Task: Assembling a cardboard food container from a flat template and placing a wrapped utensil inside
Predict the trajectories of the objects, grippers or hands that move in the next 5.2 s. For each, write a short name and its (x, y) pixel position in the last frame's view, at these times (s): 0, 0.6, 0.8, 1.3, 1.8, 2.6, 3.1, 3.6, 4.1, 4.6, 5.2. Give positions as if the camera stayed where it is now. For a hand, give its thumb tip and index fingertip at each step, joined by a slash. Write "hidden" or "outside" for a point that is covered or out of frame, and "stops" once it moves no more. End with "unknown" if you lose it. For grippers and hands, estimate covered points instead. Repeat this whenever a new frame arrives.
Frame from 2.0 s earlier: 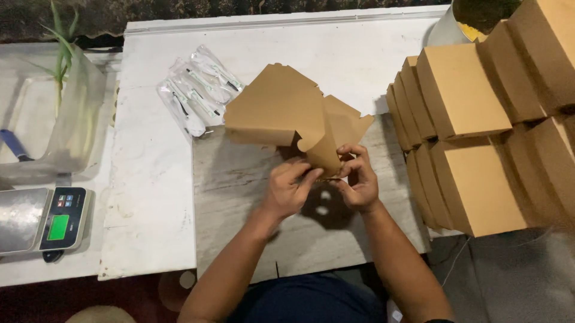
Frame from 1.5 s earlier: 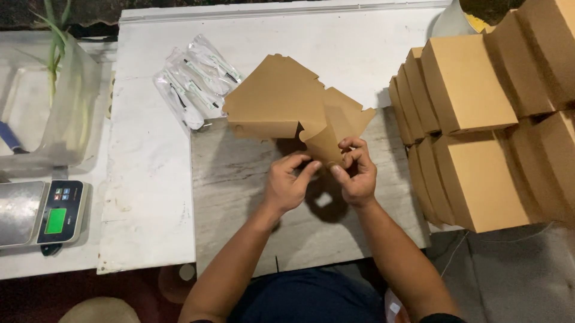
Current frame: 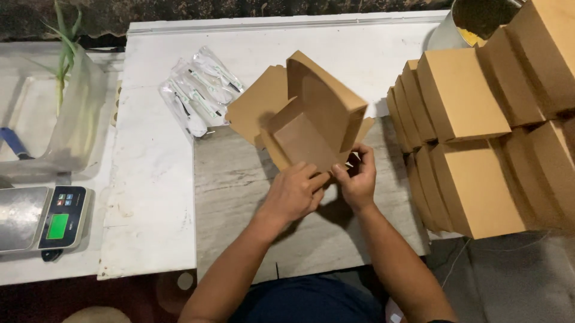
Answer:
brown cardboard clamshell box: (312, 121) (296, 128) (288, 131) (284, 136) (284, 137) (284, 137) (285, 137) (280, 138) (282, 142) (284, 144) (306, 135)
left hand: (323, 187)/(329, 178) (314, 173)/(314, 173) (310, 169)/(312, 165) (315, 165)/(319, 162) (316, 164)/(319, 161) (315, 165)/(320, 162) (317, 165)/(321, 162) (316, 166)/(313, 164) (317, 174)/(316, 166) (317, 176)/(312, 177) (320, 192)/(324, 184)
right hand: (335, 165)/(350, 148) (343, 152)/(346, 151) (337, 159)/(340, 152) (329, 161)/(332, 154) (328, 164)/(333, 157) (328, 164)/(332, 158) (327, 164)/(331, 159) (332, 162)/(328, 158) (324, 162)/(322, 160) (321, 164)/(320, 157) (324, 160)/(333, 155)

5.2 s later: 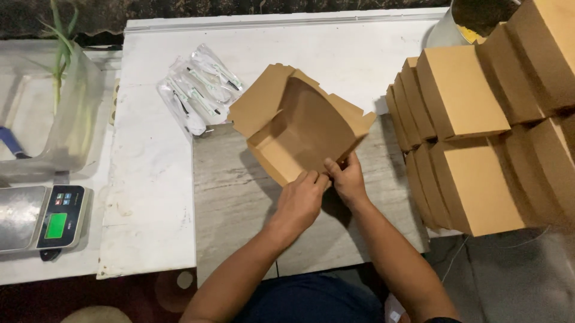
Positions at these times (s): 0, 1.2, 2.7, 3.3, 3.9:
brown cardboard clamshell box: (305, 133) (297, 174) (293, 188) (295, 186) (294, 173)
left hand: (320, 190)/(324, 182) (272, 149)/(268, 146) (277, 147)/(275, 139) (265, 140)/(267, 132) (265, 141)/(250, 129)
right hand: (324, 158)/(332, 153) (325, 178)/(323, 162) (325, 176)/(336, 131) (329, 169)/(339, 134) (332, 158)/(350, 127)

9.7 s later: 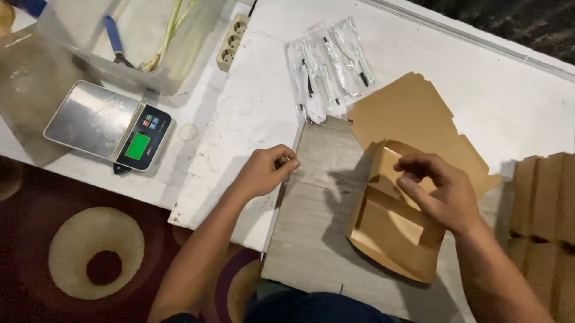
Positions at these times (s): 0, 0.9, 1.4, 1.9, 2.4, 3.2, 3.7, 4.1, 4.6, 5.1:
plastic-wrapped white utensil set: (307, 85) (310, 80) (370, 119) (446, 189) (459, 218) (468, 219) (463, 221) (457, 218) (458, 229) (414, 187)
left hand: (295, 164)/(294, 165) (294, 160)/(292, 160) (336, 161)/(322, 113) (428, 219)/(433, 177) (442, 242)/(443, 226) (443, 242)/(442, 234) (437, 238)/(439, 221) (427, 237)/(430, 206) (441, 252)/(444, 228) (429, 225)/(419, 210)
right hand: (401, 180)/(402, 162) (329, 101)/(330, 99) (371, 146)/(374, 140) (433, 213)/(440, 210) (471, 226)/(469, 229) (440, 234)/(462, 216) (471, 231)/(476, 223) (510, 215)/(507, 213) (504, 222)/(506, 225) (420, 237)/(428, 217)

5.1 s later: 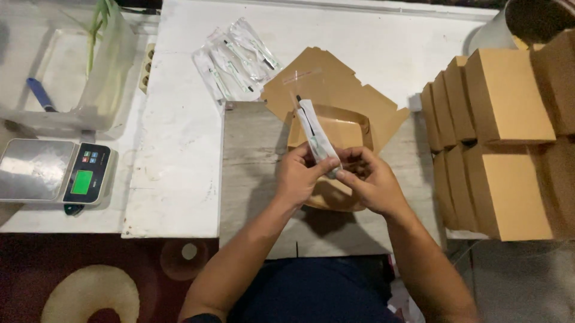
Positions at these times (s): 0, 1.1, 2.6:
plastic-wrapped white utensil set: (314, 133) (334, 154) (329, 182)
left hand: (338, 160)/(329, 152) (300, 148)/(291, 159) (299, 191)/(304, 180)
right hand: (336, 174)/(340, 156) (371, 156)/(376, 157) (376, 159)/(385, 155)

